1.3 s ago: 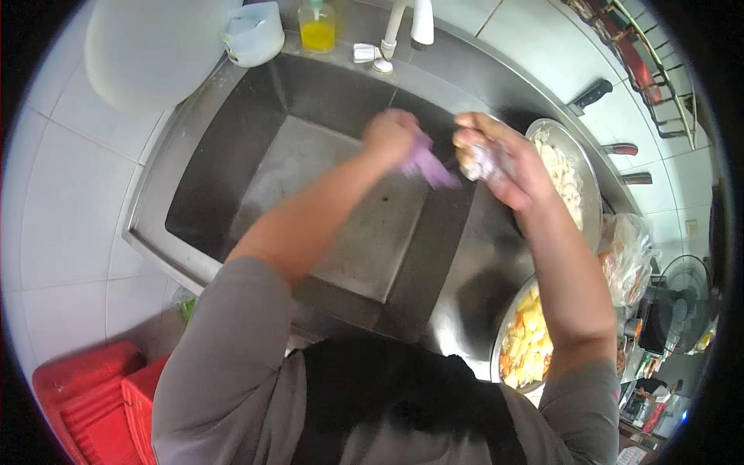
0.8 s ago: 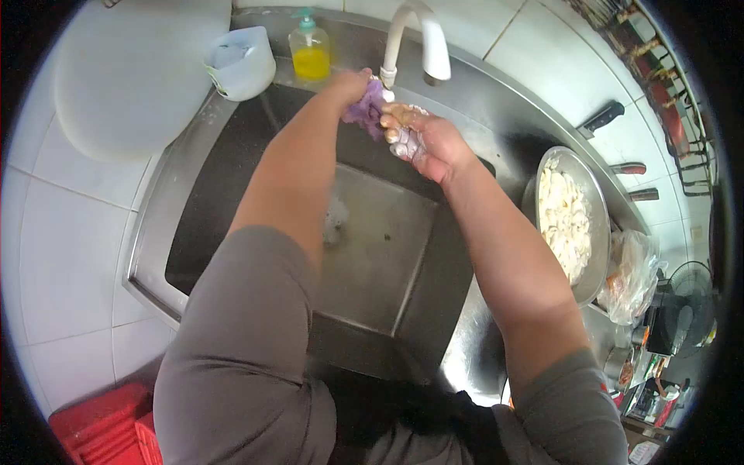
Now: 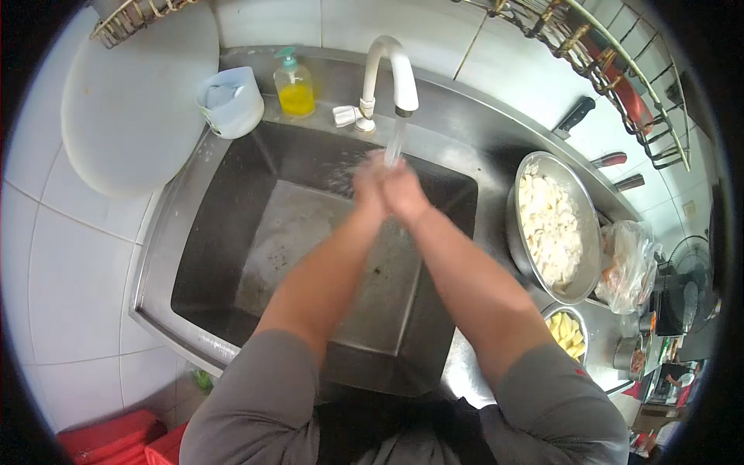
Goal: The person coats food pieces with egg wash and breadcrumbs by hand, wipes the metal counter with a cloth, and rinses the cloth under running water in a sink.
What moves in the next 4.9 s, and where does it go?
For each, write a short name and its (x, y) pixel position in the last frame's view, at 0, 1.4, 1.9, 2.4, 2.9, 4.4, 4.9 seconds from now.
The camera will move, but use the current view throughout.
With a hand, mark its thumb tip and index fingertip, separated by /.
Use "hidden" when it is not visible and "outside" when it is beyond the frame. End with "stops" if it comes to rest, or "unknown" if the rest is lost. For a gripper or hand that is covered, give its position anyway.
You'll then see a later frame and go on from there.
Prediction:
purple cloth: hidden (358, 188) (374, 176) (373, 194) (377, 192) (368, 181) (387, 193)
left hand: (388, 164)/(388, 167) (354, 162)/(371, 159) (355, 155)/(375, 158) (363, 155)/(366, 158) (351, 138)/(355, 134) (351, 160)/(347, 143) (395, 189)/(400, 190)
right hand: (381, 162)/(382, 155) (350, 185)/(360, 181) (384, 165)/(391, 160) (381, 176)/(383, 171) (408, 176)/(409, 178) (398, 198)/(398, 188) (398, 149)/(399, 148)

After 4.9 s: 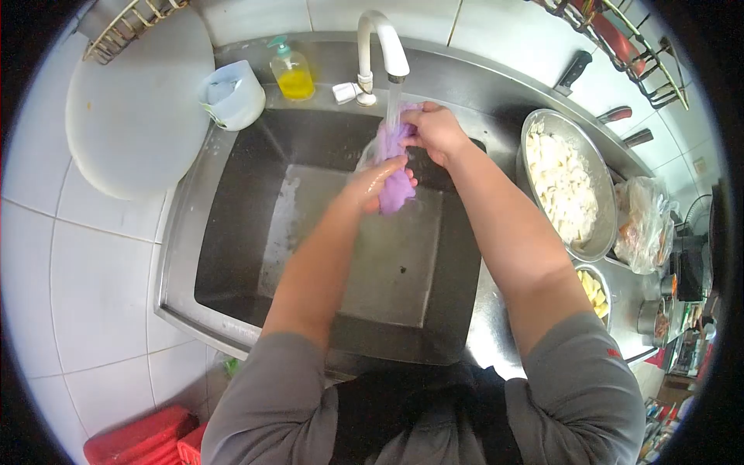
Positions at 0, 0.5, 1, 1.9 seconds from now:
purple cloth: (394, 160) (382, 194) (391, 157) (357, 126)
left hand: (401, 155)/(407, 157) (401, 182)/(408, 177) (384, 156)/(388, 135) (332, 87)/(342, 90)
right hand: (399, 116)/(400, 116) (398, 172)/(382, 156) (383, 173)/(386, 172) (371, 154)/(373, 148)

